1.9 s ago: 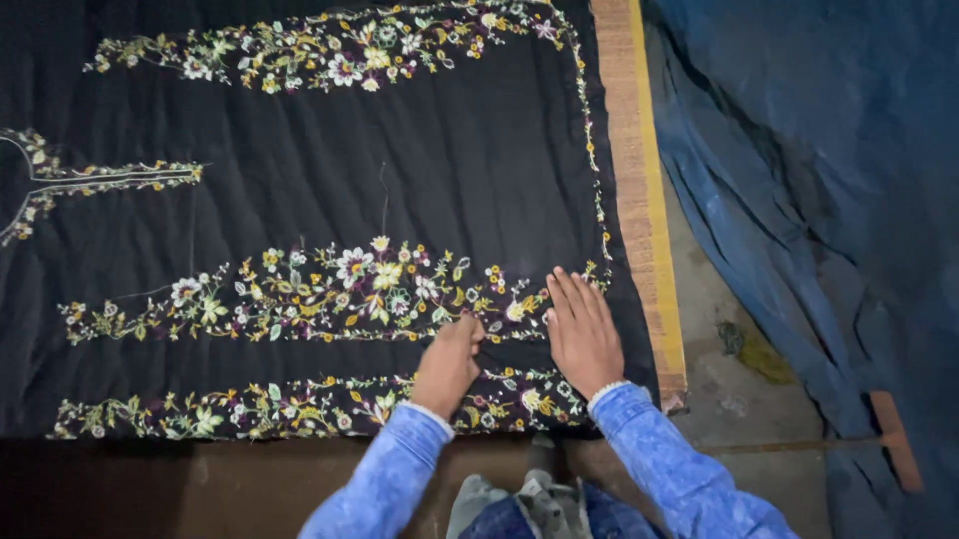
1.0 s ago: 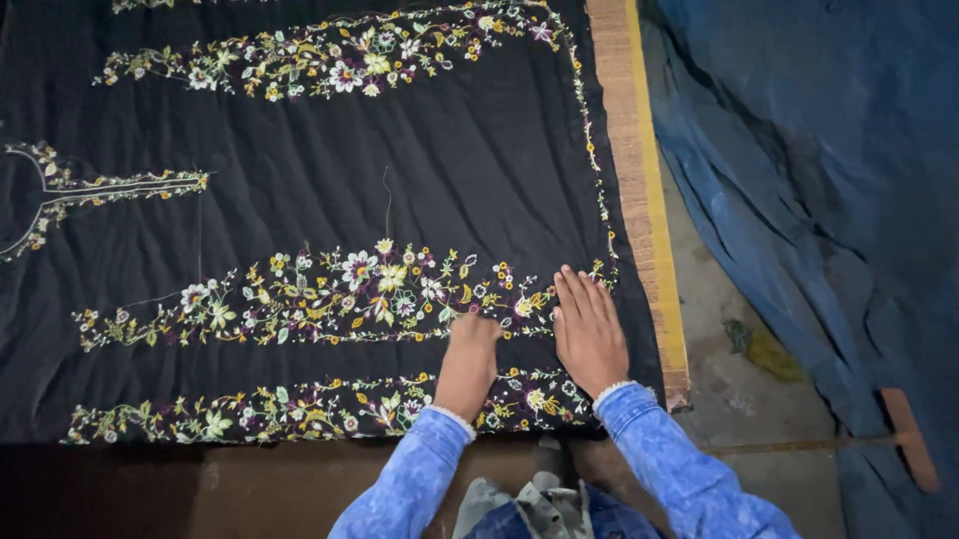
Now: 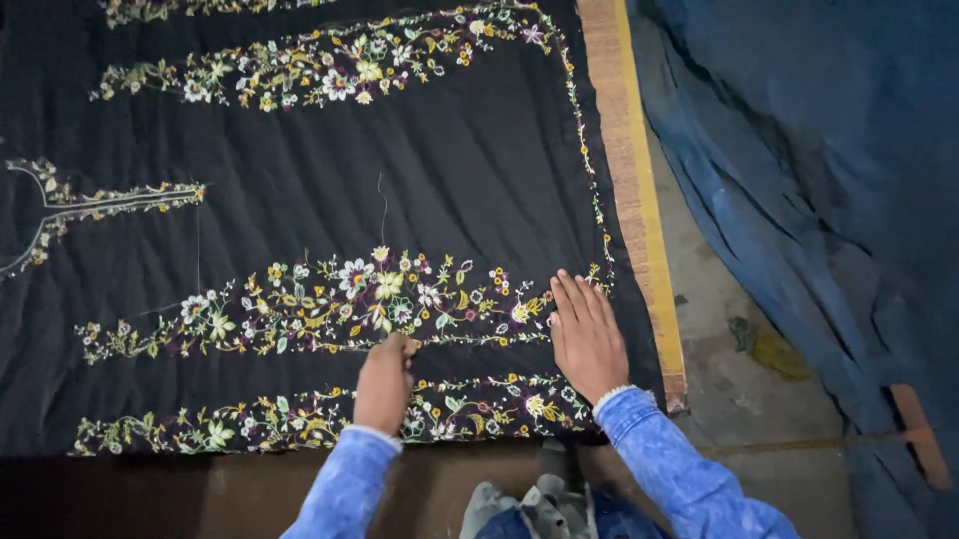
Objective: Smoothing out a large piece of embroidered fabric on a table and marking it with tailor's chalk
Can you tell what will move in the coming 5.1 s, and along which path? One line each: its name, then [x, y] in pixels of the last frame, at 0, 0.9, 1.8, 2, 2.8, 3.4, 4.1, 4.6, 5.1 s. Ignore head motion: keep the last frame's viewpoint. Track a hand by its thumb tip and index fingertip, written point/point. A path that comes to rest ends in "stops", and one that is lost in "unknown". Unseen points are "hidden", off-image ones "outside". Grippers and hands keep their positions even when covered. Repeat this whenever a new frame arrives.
left hand: [404, 373]/[411, 358] [464, 357]/[463, 357] [383, 343]/[383, 360] [375, 335]/[370, 348] [450, 357]/[456, 363] [470, 359]/[468, 359] [427, 343]/[431, 335] [433, 357]/[432, 355] [391, 343]/[380, 352]
right hand: [554, 313]/[553, 280] [553, 315]/[552, 282] [549, 315]/[549, 280] [547, 317]/[551, 283] [487, 334]/[488, 302] stops

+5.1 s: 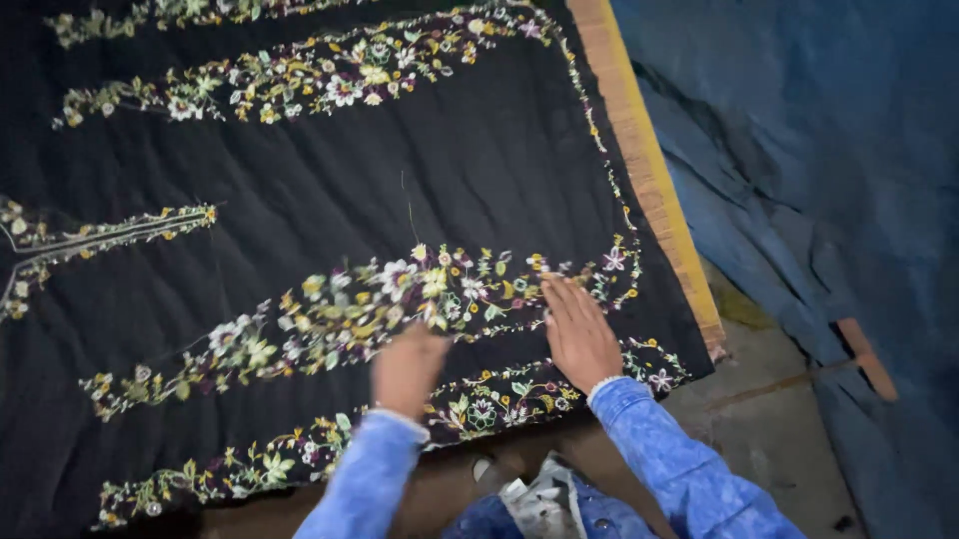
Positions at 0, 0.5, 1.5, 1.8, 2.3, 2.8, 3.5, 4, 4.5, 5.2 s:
left hand: [439, 342]/[427, 353] [447, 341]/[450, 338] [439, 358]/[445, 354] [470, 339]/[468, 340] [476, 339]/[480, 341] [446, 365]/[450, 347] [456, 339]/[455, 329] [462, 351]/[456, 351] [452, 333]/[457, 337] [437, 356]/[430, 339]

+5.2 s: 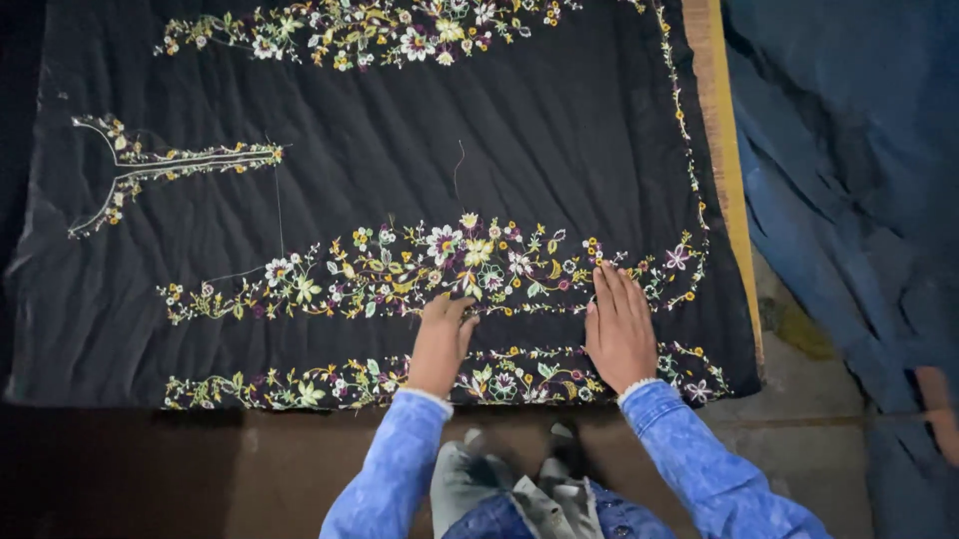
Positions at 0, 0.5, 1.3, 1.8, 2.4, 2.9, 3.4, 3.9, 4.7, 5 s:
left hand: [475, 321]/[471, 303] [471, 326]/[469, 319] [398, 307]/[405, 305] [429, 292]/[436, 302] [354, 312]/[359, 322] [418, 314]/[417, 315] [428, 315]/[433, 307] [427, 323]/[423, 323] [408, 307]/[411, 304] [414, 313]/[418, 307]
right hand: [590, 303]/[595, 269] [506, 289]/[514, 257] [493, 283]/[517, 249] stops

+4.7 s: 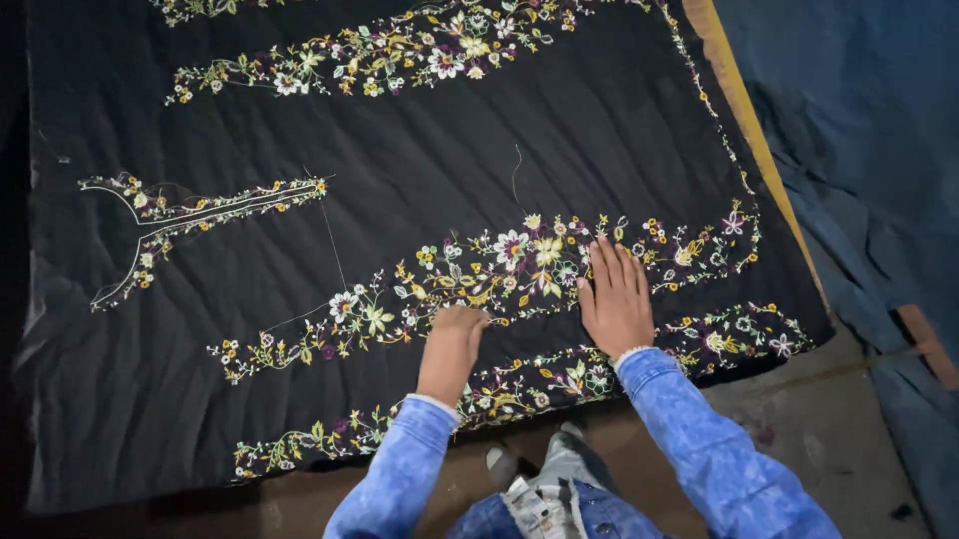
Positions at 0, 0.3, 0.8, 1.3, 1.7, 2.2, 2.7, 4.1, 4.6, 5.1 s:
left hand: [488, 321]/[488, 318] [494, 326]/[495, 320] [482, 318]/[487, 319] [408, 344]/[408, 339] [378, 353]/[380, 349] [413, 347]/[416, 348] [34, 421]/[55, 412] outside [398, 382]/[395, 337] [430, 354]/[424, 329]
right hand: [580, 280]/[593, 244] [580, 280]/[593, 243] [580, 279]/[593, 243] [579, 281]/[590, 246] [523, 296]/[528, 264] [466, 319]/[477, 286] [451, 319]/[466, 290] [471, 306]/[487, 278] [474, 310]/[482, 279] [557, 342]/[553, 325]

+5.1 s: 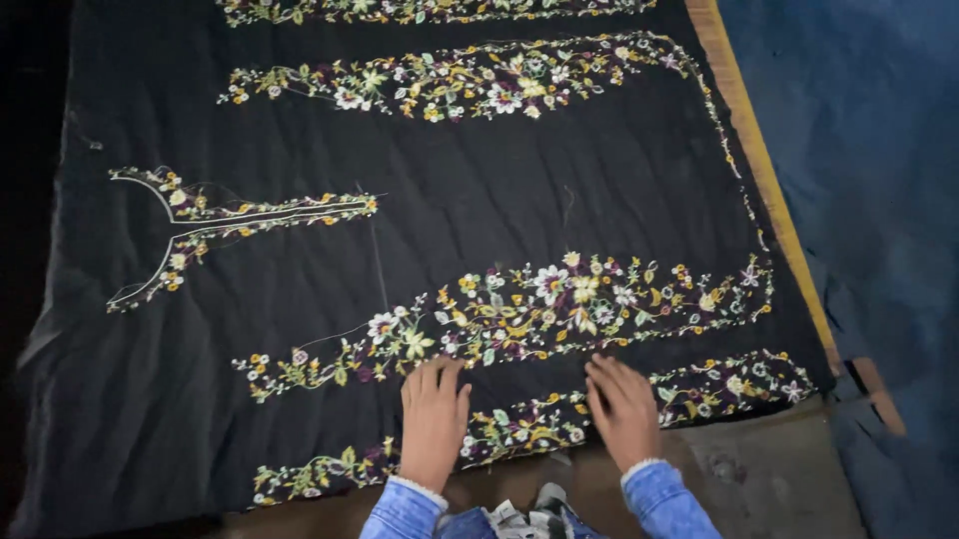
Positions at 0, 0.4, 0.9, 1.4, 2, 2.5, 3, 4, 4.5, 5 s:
left hand: [466, 389]/[462, 363] [541, 380]/[528, 349] [623, 315]/[621, 307] [630, 292]/[618, 292] [625, 293]/[612, 292] [618, 292]/[605, 297] [586, 240]/[572, 252] [616, 264]/[623, 270] [635, 277]/[622, 289] [591, 248]/[594, 250]
right hand: [590, 385]/[588, 368] [597, 402]/[588, 375] [668, 373]/[664, 358] [704, 318]/[702, 297] [682, 314]/[682, 285] [653, 304]/[648, 272] [657, 306]/[654, 277] [670, 332]/[662, 305] stops

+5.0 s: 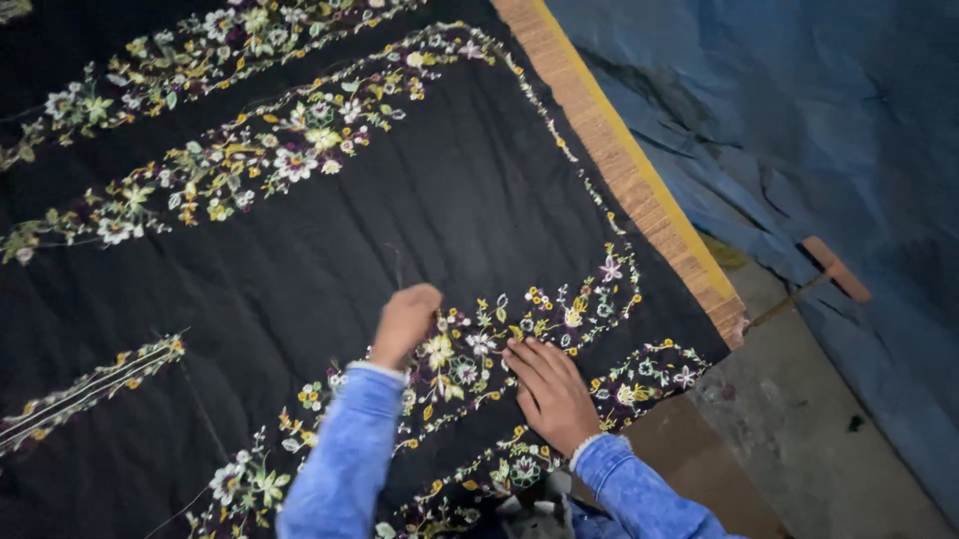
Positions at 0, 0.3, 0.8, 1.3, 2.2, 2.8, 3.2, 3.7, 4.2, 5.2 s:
thin loose pale thread: [399, 266] [399, 266] [399, 266] [399, 266] [352, 318] hidden hidden hidden hidden hidden
left hand: [433, 298]/[442, 294] [353, 303]/[353, 314] [400, 337]/[399, 331] [379, 336]/[379, 362] [361, 327]/[365, 326] [412, 419]/[400, 453] [403, 379]/[416, 398] [446, 369]/[448, 362] [450, 374]/[448, 365] [424, 338]/[414, 344]

